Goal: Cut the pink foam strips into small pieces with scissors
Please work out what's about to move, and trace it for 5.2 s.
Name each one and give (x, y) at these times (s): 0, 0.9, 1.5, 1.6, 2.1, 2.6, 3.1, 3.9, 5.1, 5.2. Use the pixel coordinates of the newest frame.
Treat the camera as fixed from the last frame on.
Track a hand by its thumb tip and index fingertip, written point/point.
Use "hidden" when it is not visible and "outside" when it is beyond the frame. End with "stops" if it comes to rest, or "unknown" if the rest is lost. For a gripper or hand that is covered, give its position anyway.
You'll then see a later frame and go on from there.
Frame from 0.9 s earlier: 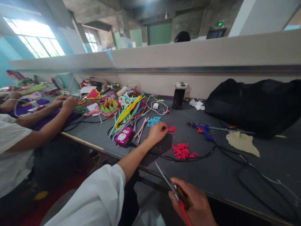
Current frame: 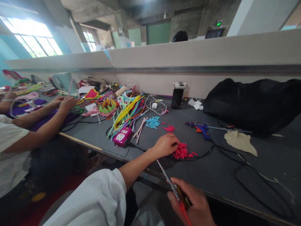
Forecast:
red and yellow handled scissors: (175, 191) (218, 167) (215, 168) (211, 170) (212, 170) (195, 169) (196, 169) (195, 168) (199, 177) (199, 176)
short pink foam strip: hidden (195, 165) (194, 166) (192, 162) (186, 146) (180, 140) (180, 141) (180, 142) (187, 171) (187, 171)
left hand: (178, 145)/(181, 146) (196, 165)/(195, 163) (194, 170)/(196, 170) (191, 171)/(194, 173) (186, 150)/(185, 149) (180, 143)/(179, 142) (181, 143)/(180, 144) (183, 146)/(180, 146) unknown
right hand: (173, 192)/(170, 182) (200, 167)/(203, 154) (199, 167)/(200, 157) (196, 168)/(198, 160) (201, 167)/(207, 157) (192, 171)/(194, 158) (193, 172)/(194, 160) stops

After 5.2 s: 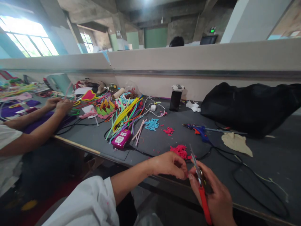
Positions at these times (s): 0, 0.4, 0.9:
red and yellow handled scissors: (200, 178) (207, 177) (194, 171)
short pink foam strip: (188, 173) (184, 160) (179, 143)
left hand: (187, 180)/(185, 177) (189, 177)/(193, 179) (181, 146)/(180, 147)

